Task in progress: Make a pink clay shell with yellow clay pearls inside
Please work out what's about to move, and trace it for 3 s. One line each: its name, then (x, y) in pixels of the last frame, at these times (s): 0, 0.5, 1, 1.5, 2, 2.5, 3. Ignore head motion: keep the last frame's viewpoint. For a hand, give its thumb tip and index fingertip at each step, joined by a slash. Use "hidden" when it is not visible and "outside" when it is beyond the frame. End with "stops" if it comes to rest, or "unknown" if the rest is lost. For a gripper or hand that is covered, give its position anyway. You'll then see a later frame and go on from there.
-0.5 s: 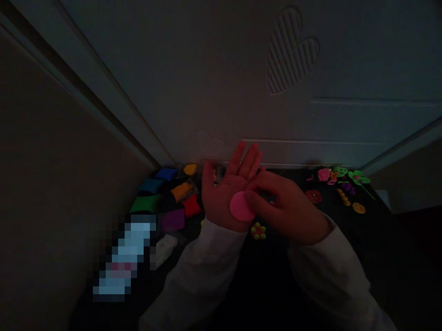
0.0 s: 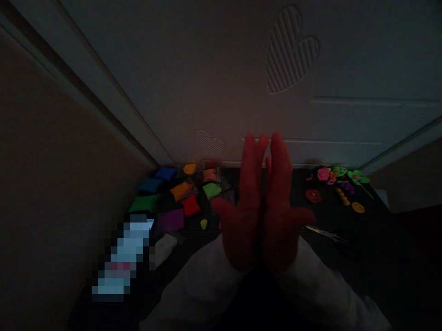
pink clay disc: (247, 212) (262, 222) (224, 202) (218, 206) (221, 202) (261, 222) (259, 211)
left hand: (207, 191)/(253, 137) (204, 174)/(258, 139) (178, 162)/(209, 134) (135, 171)/(183, 122) (210, 158)/(240, 147) (241, 163)/(254, 148) (245, 167)/(271, 164)

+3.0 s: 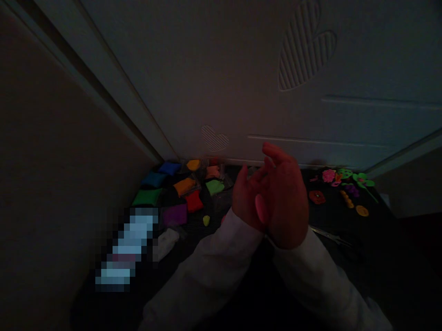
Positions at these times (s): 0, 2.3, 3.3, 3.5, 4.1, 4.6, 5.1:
pink clay disc: (261, 209) (245, 194) (268, 210) (265, 226) (267, 235) (266, 237) (268, 241)
left hand: (249, 164)/(275, 163) (215, 156)/(249, 135) (271, 205)/(269, 199) (264, 213)/(264, 208) (267, 230)/(267, 220) (265, 227)/(268, 225) (266, 230)/(269, 231)
right hand: (278, 169)/(262, 147) (284, 167)/(272, 148) (270, 221)/(271, 197) (266, 244)/(266, 210) (263, 256)/(265, 226) (262, 259)/(264, 228) (262, 258)/(263, 234)

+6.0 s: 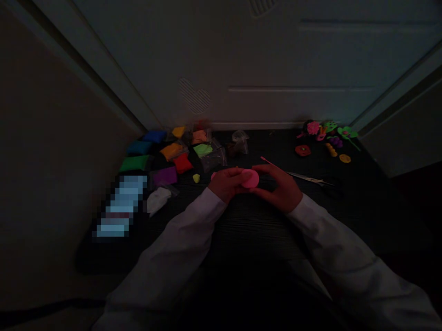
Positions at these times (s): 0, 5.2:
pink clay disc: (250, 178) (237, 71)
left hand: (253, 174)/(252, 173) (249, 85)/(246, 80)
right hand: (251, 192)/(251, 170) (257, 70)/(244, 10)

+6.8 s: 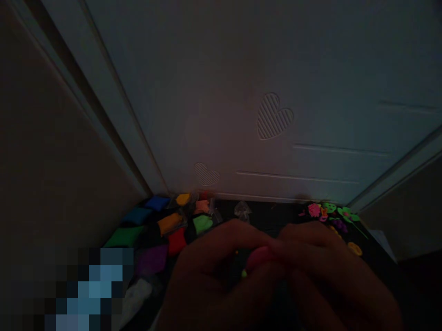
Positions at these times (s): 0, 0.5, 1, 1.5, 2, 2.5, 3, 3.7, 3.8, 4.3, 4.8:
pink clay disc: (265, 257) (272, 251) (267, 252) (273, 249) (269, 253) (274, 246) (272, 251) (271, 254) (276, 248) (272, 247) (274, 242)
left hand: (280, 257)/(282, 260) (278, 254)/(274, 252) (272, 253)/(273, 256) (276, 251)/(274, 251) (275, 252)/(278, 255) (279, 247)/(279, 249) (272, 251)/(274, 253) (271, 261)/(276, 252) (274, 257)/(274, 246) (267, 253)/(269, 256) (264, 255)/(273, 232)
right hand: (288, 268)/(274, 247) (288, 261)/(283, 243) (282, 262)/(276, 245) (287, 262)/(281, 232) (282, 266)/(274, 243) (290, 261)/(283, 238) (286, 265)/(274, 240) (286, 262)/(269, 244) (290, 264)/(277, 240) (280, 258)/(274, 241) (280, 252)/(276, 237)

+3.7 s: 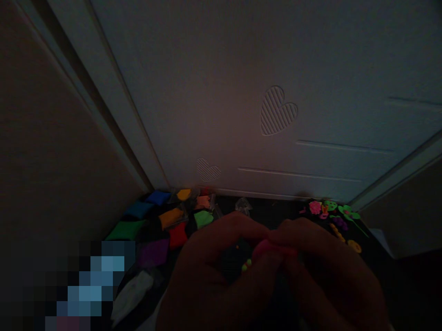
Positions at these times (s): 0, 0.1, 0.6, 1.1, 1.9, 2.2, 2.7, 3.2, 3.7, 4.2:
pink clay disc: (272, 249) (278, 243) (274, 242) (276, 238) (277, 244) (279, 248) (276, 250) (276, 249) (269, 242) (271, 249)
left hand: (272, 256)/(277, 247) (275, 252)/(275, 241) (268, 248)/(270, 251) (265, 250)/(275, 227) (260, 247)/(277, 236) (268, 255)/(284, 244) (279, 260)/(287, 257) (282, 259)/(285, 255) (275, 245)/(282, 250) (275, 250)/(282, 250)
right hand: (287, 257)/(271, 239) (291, 259)/(279, 235) (281, 254)/(276, 236) (282, 248)/(277, 233) (286, 258)/(287, 245) (285, 260)/(284, 249) (293, 267)/(290, 251) (287, 261)/(285, 240) (285, 268)/(277, 241) (281, 268)/(271, 241)

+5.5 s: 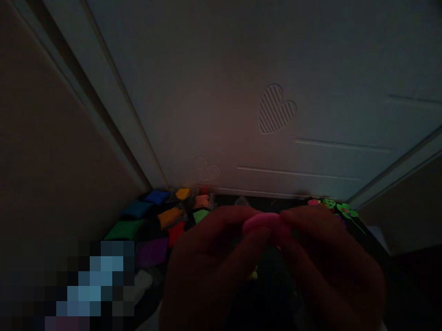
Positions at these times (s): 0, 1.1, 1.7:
left hand: (270, 218)/(274, 216) (269, 227)/(266, 210) (271, 227)/(270, 221)

